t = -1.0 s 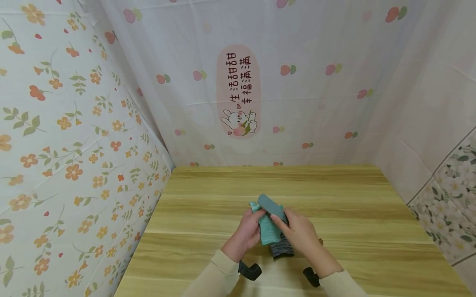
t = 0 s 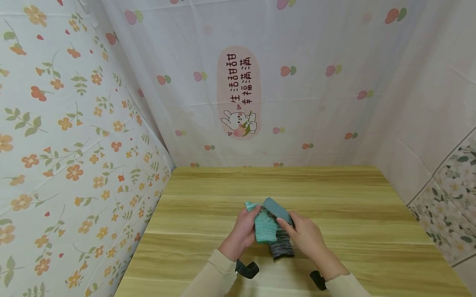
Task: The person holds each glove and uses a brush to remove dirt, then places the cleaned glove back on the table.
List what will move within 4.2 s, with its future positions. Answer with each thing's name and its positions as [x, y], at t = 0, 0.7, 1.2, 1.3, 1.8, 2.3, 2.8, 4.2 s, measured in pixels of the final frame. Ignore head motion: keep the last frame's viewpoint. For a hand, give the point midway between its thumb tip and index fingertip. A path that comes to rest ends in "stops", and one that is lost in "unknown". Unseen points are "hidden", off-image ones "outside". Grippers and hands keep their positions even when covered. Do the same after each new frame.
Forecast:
teal knit glove: [265, 225] [263, 223] [266, 226] [266, 226] [265, 223] [262, 221] [269, 224] [277, 222]
blue-gray cleaning brush: [279, 212] [284, 209] [270, 211] [270, 211] [280, 212] [285, 212] [281, 208] [292, 205]
right hand: [284, 221] [288, 215] [276, 221] [277, 221] [286, 223] [290, 221] [286, 217] [298, 215]

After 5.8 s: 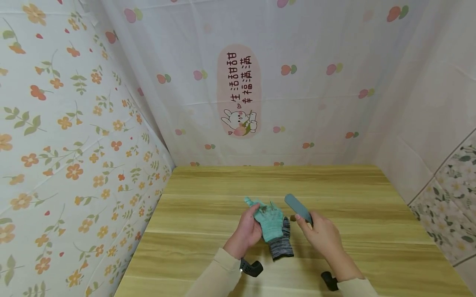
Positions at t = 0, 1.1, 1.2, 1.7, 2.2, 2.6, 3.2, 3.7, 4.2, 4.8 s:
teal knit glove: [270, 221] [284, 249] [284, 249] [288, 253] [280, 241] [276, 233] [271, 226] stops
blue-gray cleaning brush: [299, 209] [271, 216] [272, 216] [273, 215] [273, 214] [283, 211] [285, 211] [277, 212] [268, 209] [271, 212]
brown dirt clump: hidden hidden hidden hidden hidden hidden [273, 219] [264, 212] hidden hidden
left hand: [263, 203] [279, 218] [278, 218] [279, 219] [291, 227] [282, 227] [267, 215] [260, 207] [267, 209] [262, 211]
right hand: [305, 217] [275, 227] [276, 227] [279, 225] [279, 227] [289, 224] [293, 224] [283, 220] [273, 214] [278, 218]

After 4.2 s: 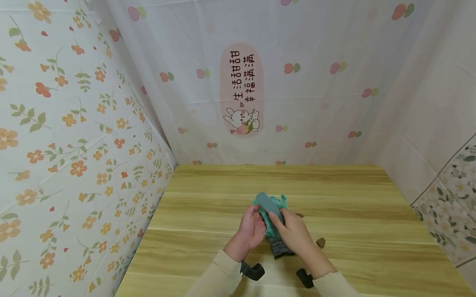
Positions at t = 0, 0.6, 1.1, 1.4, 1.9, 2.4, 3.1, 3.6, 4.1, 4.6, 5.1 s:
blue-gray cleaning brush: [270, 208] [273, 211] [277, 213] [277, 212] [271, 207] [272, 211] [279, 214] [279, 209] [271, 208] [275, 211] [279, 213]
left hand: [269, 207] [264, 209] [262, 209] [260, 210] [265, 209] [261, 210] [257, 212] [268, 209] [272, 209] [267, 209] [263, 209]
right hand: [275, 213] [280, 217] [283, 219] [284, 218] [276, 214] [277, 220] [285, 218] [283, 214] [277, 216] [281, 221] [285, 220]

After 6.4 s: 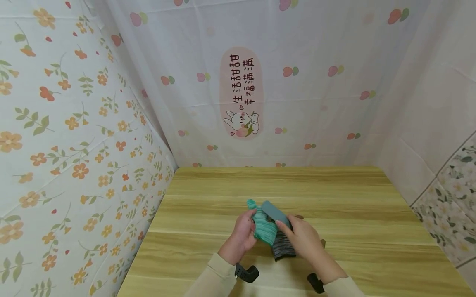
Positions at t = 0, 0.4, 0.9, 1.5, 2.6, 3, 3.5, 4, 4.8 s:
teal knit glove: [264, 226] [263, 225] [265, 224] [265, 227] [261, 224] [262, 224] [261, 226] [259, 230] [250, 232]
blue-gray cleaning brush: [277, 215] [279, 215] [277, 211] [269, 212] [279, 215] [279, 212] [272, 210] [266, 217] [267, 222]
brown dirt clump: [269, 219] [270, 217] [271, 218] hidden [270, 219] [271, 216] [268, 219] [264, 221] [258, 226]
left hand: [263, 209] [265, 209] [268, 210] [269, 210] [263, 209] [265, 208] [266, 211] [261, 213] [252, 219]
right hand: [282, 222] [284, 222] [281, 218] [276, 223] [285, 225] [284, 220] [278, 221] [272, 227] [273, 233]

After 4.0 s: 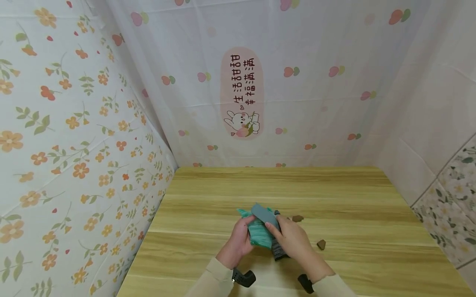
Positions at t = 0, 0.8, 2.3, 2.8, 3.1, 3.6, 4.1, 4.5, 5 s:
teal knit glove: [260, 230] [251, 232] [243, 234] [243, 235] [245, 238] [241, 236] [240, 236] [240, 237] [242, 239]
blue-gray cleaning brush: [266, 217] [268, 222] [260, 226] [258, 225] [251, 227] [258, 230] [262, 231] [266, 232] [251, 227]
brown dirt clump: [265, 222] [258, 226] [251, 229] [250, 229] [251, 231] [252, 233] [253, 235] [255, 236] hidden
left hand: [261, 214] [253, 219] [243, 222] [245, 225] [248, 226] [241, 225] [241, 227] [241, 228] [247, 228]
right hand: [272, 227] [274, 233] [266, 234] [263, 234] [258, 237] [265, 239] [269, 239] [274, 237] [259, 236]

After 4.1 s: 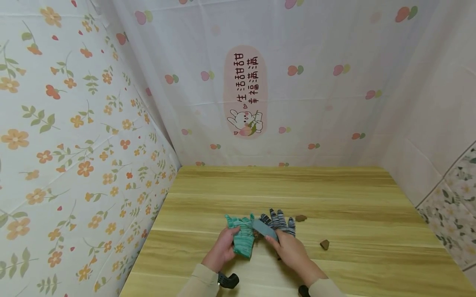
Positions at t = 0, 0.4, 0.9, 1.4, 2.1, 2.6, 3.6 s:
teal knit glove: [242, 235] [243, 236] [245, 238] [245, 237] [244, 235] [242, 234] [242, 225]
blue-gray cleaning brush: [265, 230] [269, 232] [254, 226] [256, 228] [265, 231] [271, 230] [296, 225]
right hand: [272, 239] [277, 237] [262, 235] [264, 237] [274, 239] [279, 235] [303, 232]

